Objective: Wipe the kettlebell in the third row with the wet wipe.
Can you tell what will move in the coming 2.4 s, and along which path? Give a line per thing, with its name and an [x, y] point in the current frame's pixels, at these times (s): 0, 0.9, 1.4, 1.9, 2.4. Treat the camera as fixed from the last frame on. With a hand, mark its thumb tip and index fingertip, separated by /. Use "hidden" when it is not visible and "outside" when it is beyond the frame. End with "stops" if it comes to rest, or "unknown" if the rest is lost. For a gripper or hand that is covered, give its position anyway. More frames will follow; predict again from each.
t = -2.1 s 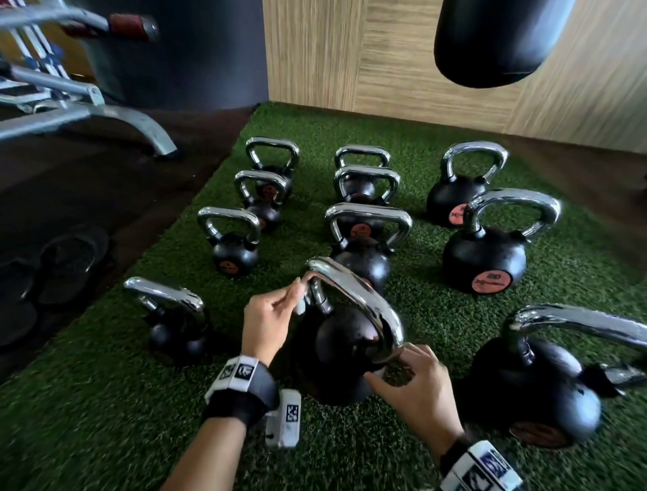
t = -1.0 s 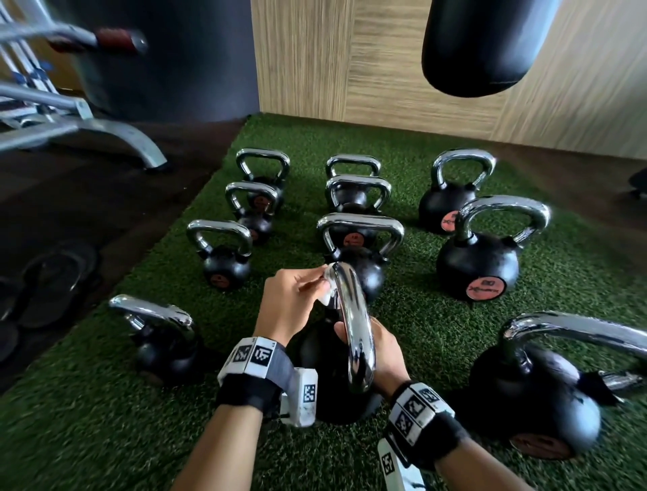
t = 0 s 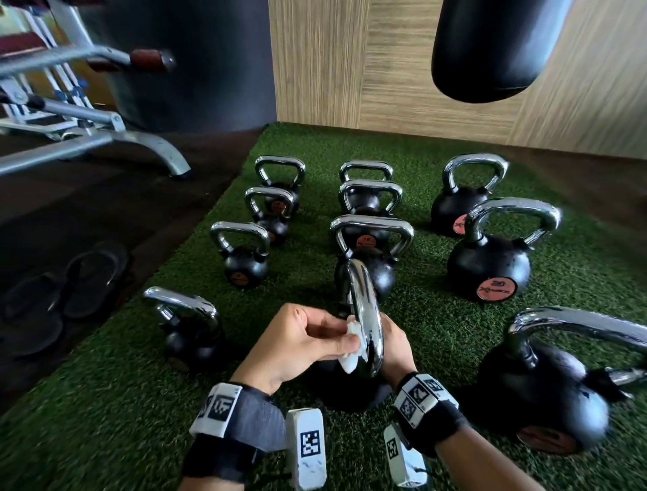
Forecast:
white wet wipe: [352, 346] [338, 316] [369, 286] [401, 302] [388, 303]
left hand: [357, 346]/[356, 333] [336, 320]/[333, 305] [364, 286]/[358, 297] [387, 390]/[338, 308] [346, 379]/[352, 309]
right hand: [352, 324]/[357, 315] [388, 296]/[382, 283] [365, 308]/[366, 282] [399, 308]/[405, 285] [389, 304]/[390, 298]

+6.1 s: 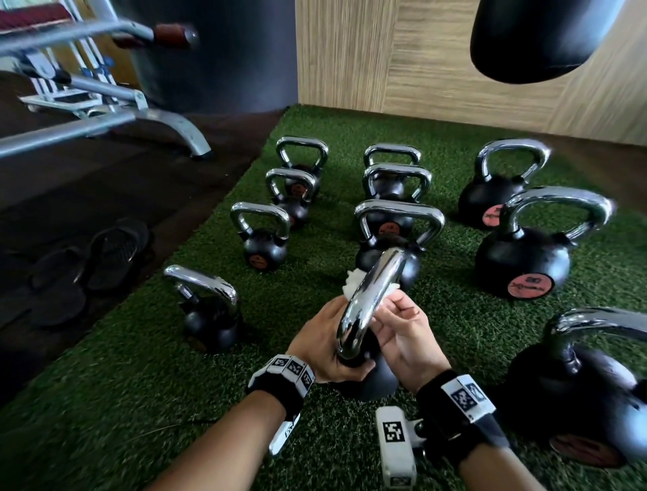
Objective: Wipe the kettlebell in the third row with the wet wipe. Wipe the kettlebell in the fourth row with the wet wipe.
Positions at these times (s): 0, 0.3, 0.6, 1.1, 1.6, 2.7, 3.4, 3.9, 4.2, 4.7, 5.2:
white wet wipe: hidden [394, 285] [400, 275] [402, 277] [400, 296] [434, 324] [439, 319] [646, 308] outside outside outside
black kettlebell with chrome handle: [586, 390] [586, 390] [586, 390] [586, 390] [586, 390] [586, 390] [586, 390] [586, 390] [586, 390] [615, 393] [631, 395]

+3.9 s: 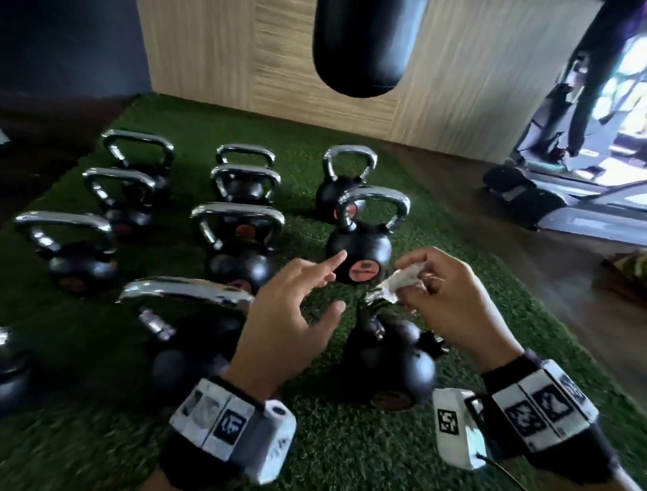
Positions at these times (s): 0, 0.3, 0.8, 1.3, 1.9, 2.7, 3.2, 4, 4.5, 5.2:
white wet wipe: [398, 282] [447, 266] [467, 276] [453, 302] [477, 324] [450, 371] [451, 310] [418, 287] [355, 310] [373, 293]
black kettlebell with chrome handle: [392, 352] [392, 352] [406, 348] [413, 348] [423, 347] [482, 338] [482, 338] [418, 346] [414, 345] [410, 342]
left hand: [343, 308]/[342, 252] [395, 353]/[353, 300] [388, 340]/[376, 327] [390, 336]/[380, 318] [385, 331]/[379, 314] [423, 336]/[422, 351] [450, 318]/[443, 298] [412, 292]/[415, 280] [352, 318]/[360, 307] [378, 301]/[363, 323]
right hand: [394, 290]/[395, 271] [443, 279]/[439, 250] [465, 283]/[467, 264] [454, 299]/[446, 299] [481, 325]/[476, 316] [457, 372]/[456, 363] [477, 331]/[495, 289] [426, 330]/[419, 327] [426, 329]/[421, 325] [424, 387]/[437, 386]

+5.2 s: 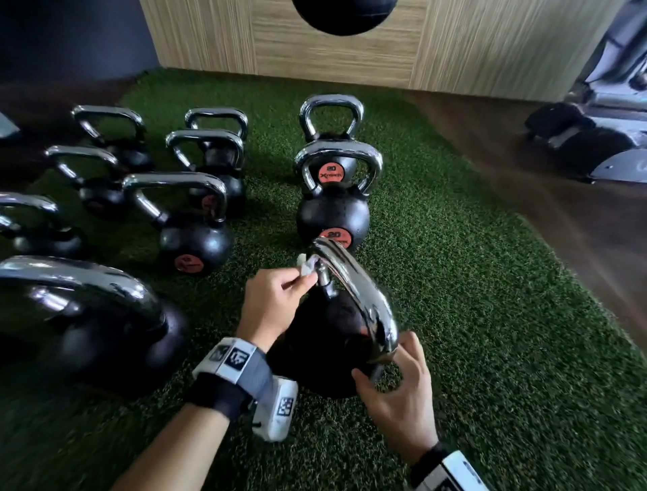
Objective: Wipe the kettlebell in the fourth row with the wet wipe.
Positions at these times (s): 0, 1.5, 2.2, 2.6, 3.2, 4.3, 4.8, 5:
white wet wipe: [306, 265] [339, 239] [329, 328] [326, 344] [310, 276] [386, 273] [359, 278] [364, 255]
left hand: [313, 275]/[291, 300] [338, 241]/[339, 235] [331, 342]/[335, 323] [330, 359]/[333, 343] [301, 305]/[280, 284] [361, 370]/[325, 290] [343, 371]/[337, 286] [342, 367]/[331, 282]
right hand: [355, 375]/[369, 375] [346, 295]/[339, 288] [340, 295]/[341, 291] [345, 296]/[341, 289] [332, 297]/[331, 247] [386, 281]/[394, 263] [358, 281]/[365, 267] [362, 262]/[363, 250]

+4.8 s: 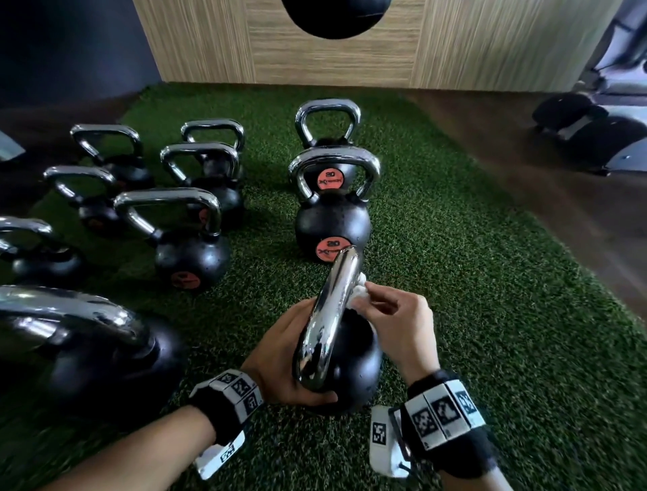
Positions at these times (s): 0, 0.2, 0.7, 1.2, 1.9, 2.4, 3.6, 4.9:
white wet wipe: [358, 292] [361, 268] [357, 263] [330, 324] [329, 380] [349, 367] [354, 303] hidden
left hand: [341, 397]/[331, 305] [339, 392]/[325, 299] [339, 385]/[321, 296] [341, 386]/[333, 303] [338, 387]/[328, 300] [338, 389]/[330, 302] [338, 384]/[322, 297] [342, 396]/[330, 305]
right hand: [356, 296]/[364, 280] [359, 275]/[360, 262] [359, 283]/[364, 253] [337, 344]/[330, 322] [316, 407]/[336, 380] [327, 383]/[321, 367] [334, 322]/[339, 295] [342, 299]/[361, 285]

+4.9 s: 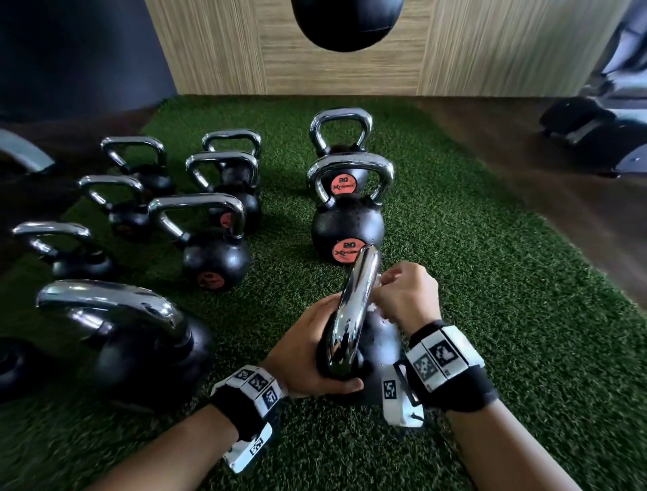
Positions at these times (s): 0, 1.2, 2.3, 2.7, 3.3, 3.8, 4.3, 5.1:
white wet wipe: hidden [421, 306] [415, 170] [377, 137] [357, 145] [363, 153] [379, 159] [387, 203]
black kettlebell with chrome handle: [358, 334] [348, 344] [360, 268] hidden hidden hidden hidden hidden
left hand: [365, 384]/[351, 300] [313, 303]/[351, 264] [321, 178]/[323, 177] [319, 214]/[304, 205] [345, 197]/[341, 205] [345, 193]/[336, 192] [345, 199]/[335, 195] [347, 195]/[330, 209]
right hand: [361, 295]/[379, 281] [405, 320]/[399, 298] [401, 180]/[402, 155] [371, 146]/[367, 133] [349, 149]/[343, 142] [367, 152]/[362, 151] [384, 161]/[374, 158] [383, 210]/[379, 205]

